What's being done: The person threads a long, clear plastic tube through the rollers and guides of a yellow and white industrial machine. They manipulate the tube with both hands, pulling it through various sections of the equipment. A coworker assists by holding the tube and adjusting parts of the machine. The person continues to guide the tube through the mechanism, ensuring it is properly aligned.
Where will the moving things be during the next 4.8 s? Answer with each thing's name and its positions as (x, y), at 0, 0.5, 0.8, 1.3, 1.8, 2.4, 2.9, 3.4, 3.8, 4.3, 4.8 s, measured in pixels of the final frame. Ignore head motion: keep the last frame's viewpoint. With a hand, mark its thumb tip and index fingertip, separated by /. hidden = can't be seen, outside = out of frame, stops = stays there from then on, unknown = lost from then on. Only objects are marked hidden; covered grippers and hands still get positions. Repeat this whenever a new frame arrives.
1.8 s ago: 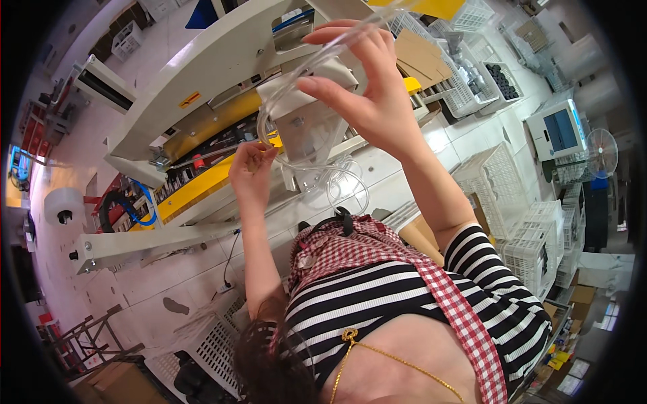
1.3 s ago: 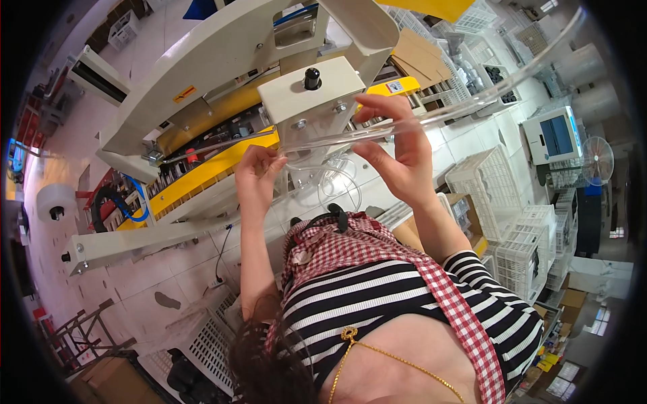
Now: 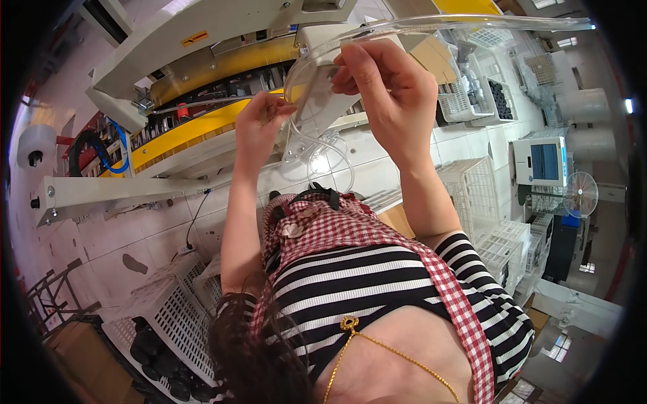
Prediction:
long clear plastic tube: (289, 85) (290, 80) (276, 82) (239, 78) (244, 81) (283, 102) (267, 92) (235, 89) (241, 79) (241, 73) (252, 77)
left hand: (285, 114)/(281, 110) (289, 109)/(281, 105) (285, 108)/(272, 113) (272, 106)/(264, 106) (271, 108)/(261, 118) (274, 113)/(272, 114) (266, 107)/(274, 130) (254, 99)/(254, 102) (263, 101)/(259, 97) (266, 101)/(263, 93) (271, 99)/(268, 93)
right hand: (347, 57)/(344, 58) (385, 110)/(375, 119) (319, 160)/(312, 144) (271, 152)/(265, 149) (293, 152)/(295, 155) (307, 137)/(305, 138) (303, 139)/(301, 153) (296, 173)/(298, 179) (394, 128)/(391, 145) (353, 164)/(352, 156) (326, 183)/(323, 172)

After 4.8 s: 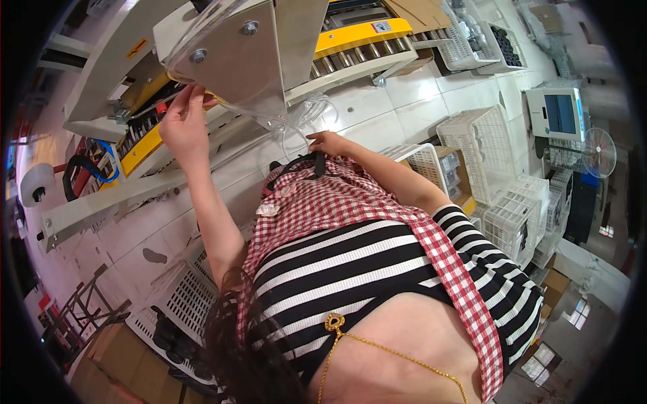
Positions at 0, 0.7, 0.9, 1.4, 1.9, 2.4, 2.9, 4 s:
long clear plastic tube: (176, 73) (188, 71) (193, 72) (205, 66) (210, 71) (225, 70) (233, 75) (241, 37)
left hand: (198, 88)/(199, 81) (201, 86)/(202, 81) (202, 88)/(202, 81) (216, 97)/(209, 88) (236, 89)/(218, 75) (236, 87)/(218, 81) (237, 96)/(231, 104) (252, 78)/(230, 79)
right hand: (309, 150)/(307, 138) (297, 93)/(293, 80) (260, 93)/(263, 81) (191, 78)/(197, 86) (198, 69)/(202, 86) (269, 71)/(266, 92) (299, 74)/(303, 42) (291, 47)/(297, 28)

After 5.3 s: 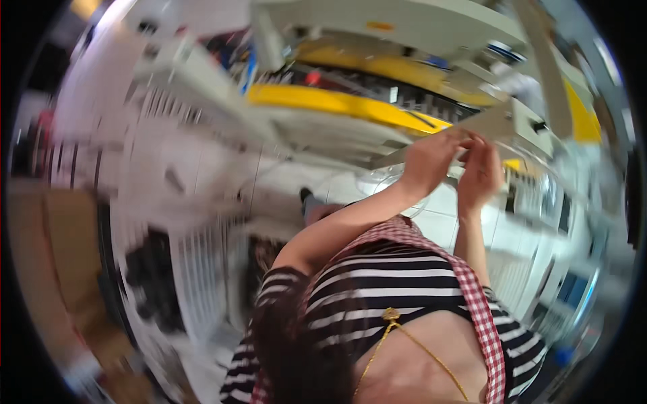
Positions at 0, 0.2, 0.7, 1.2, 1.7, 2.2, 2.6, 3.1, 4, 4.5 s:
long clear plastic tube: (483, 137) (481, 127) (471, 97) (467, 105) (459, 124) (465, 104) (466, 110) (466, 138) (467, 133) (454, 134)
left hand: (450, 148)/(452, 142) (453, 139)/(458, 126) (447, 119)/(451, 110) (449, 130)/(449, 112) (445, 128)/(440, 116) (446, 123)/(448, 113) (450, 131)/(448, 126) (446, 151)/(446, 145) (448, 151)/(443, 140) (437, 161)/(432, 152)
right hand: (470, 144)/(468, 134) (477, 133)/(474, 139) (466, 115)/(472, 107) (464, 161)/(471, 145) (454, 153)/(470, 130) (480, 157)/(503, 132) (491, 159)/(496, 147) (482, 158)/(479, 154) (536, 129)/(529, 121) (529, 120)/(527, 115)

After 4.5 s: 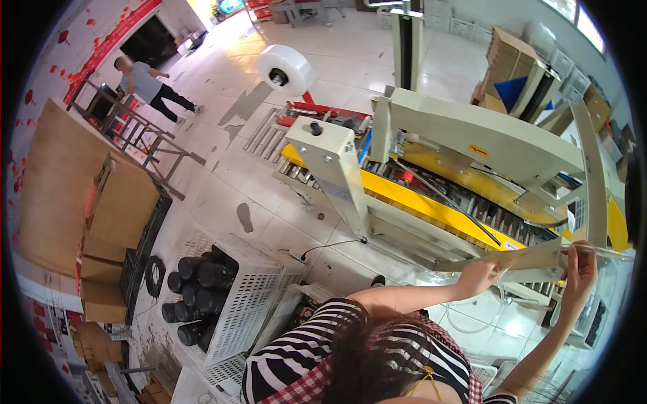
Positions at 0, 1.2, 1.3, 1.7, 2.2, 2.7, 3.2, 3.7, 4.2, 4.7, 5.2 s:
long clear plastic tube: (518, 257) (502, 247) (502, 246) (507, 241) (513, 243) (511, 245) (514, 249) (569, 127) (558, 105) (494, 247) (511, 243)
left hand: (498, 276)/(496, 268) (476, 259)/(471, 251) (477, 260)/(474, 254) (478, 263)/(475, 252) (477, 263)/(480, 251) (478, 264)/(479, 252) (475, 262)/(473, 253) (473, 239)/(465, 223) (454, 236)/(446, 222) (467, 260)/(461, 246) (492, 262)/(477, 240)
right hand: (574, 250)/(574, 245) (570, 238)/(563, 232) (569, 235)/(562, 230) (570, 223)/(563, 215) (570, 228)/(565, 225) (571, 245)/(566, 232) (587, 282)/(586, 262) (567, 241)/(560, 231) (571, 240)/(562, 230) (571, 232)/(565, 224) (567, 247)/(561, 235)

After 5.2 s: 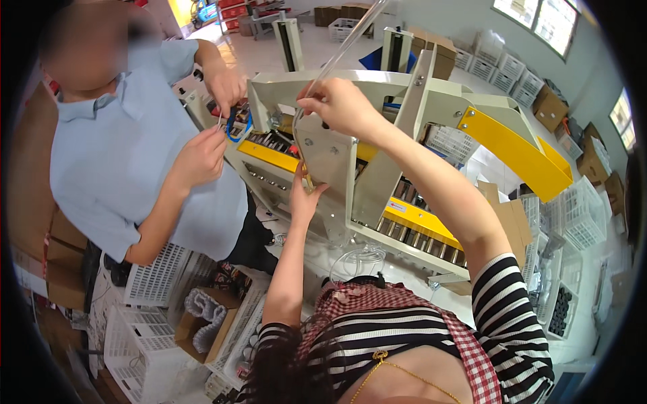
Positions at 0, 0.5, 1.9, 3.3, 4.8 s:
long clear plastic tube: (297, 139) (296, 120) (296, 137) (285, 139) (297, 144)
left hand: (326, 186)/(302, 162) (327, 185)/(310, 165) (344, 196)/(324, 163) (345, 193)/(298, 168) (348, 193)/(303, 167)
right hand: (305, 106)/(306, 103) (324, 119)/(320, 103) (421, 256)/(413, 256) (376, 291)/(371, 287) (349, 221)/(343, 229)

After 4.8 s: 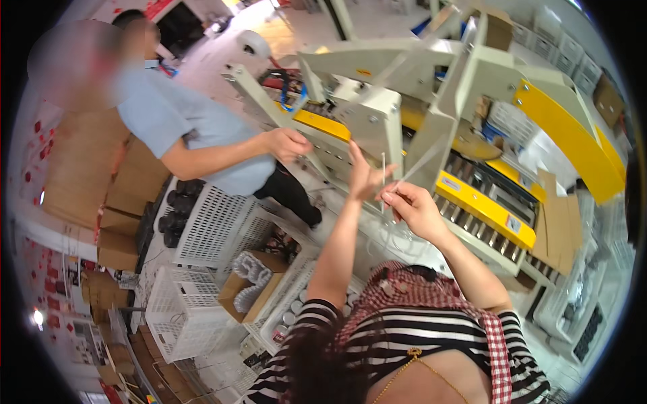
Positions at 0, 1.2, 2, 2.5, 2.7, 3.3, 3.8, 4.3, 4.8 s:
long clear plastic tube: (344, 115) (476, 109) (412, 156) (389, 139) (388, 137) (387, 136) (390, 142) stops
white zip tie: (383, 180) (431, 133) (419, 162) (409, 147) (405, 148) (413, 168) (423, 172) (418, 170) (414, 166)
left hand: (394, 166)/(350, 138) (411, 164)/(376, 134) (414, 179)/(384, 150) (406, 169)/(364, 137) stops
right hand: (386, 194)/(381, 202) (409, 158)/(407, 149) (415, 171)/(410, 170) (404, 165)/(401, 172) (399, 166)/(395, 173) (407, 183)/(400, 186) (419, 182)/(411, 183) (418, 181)/(408, 183) (412, 178)/(403, 183)

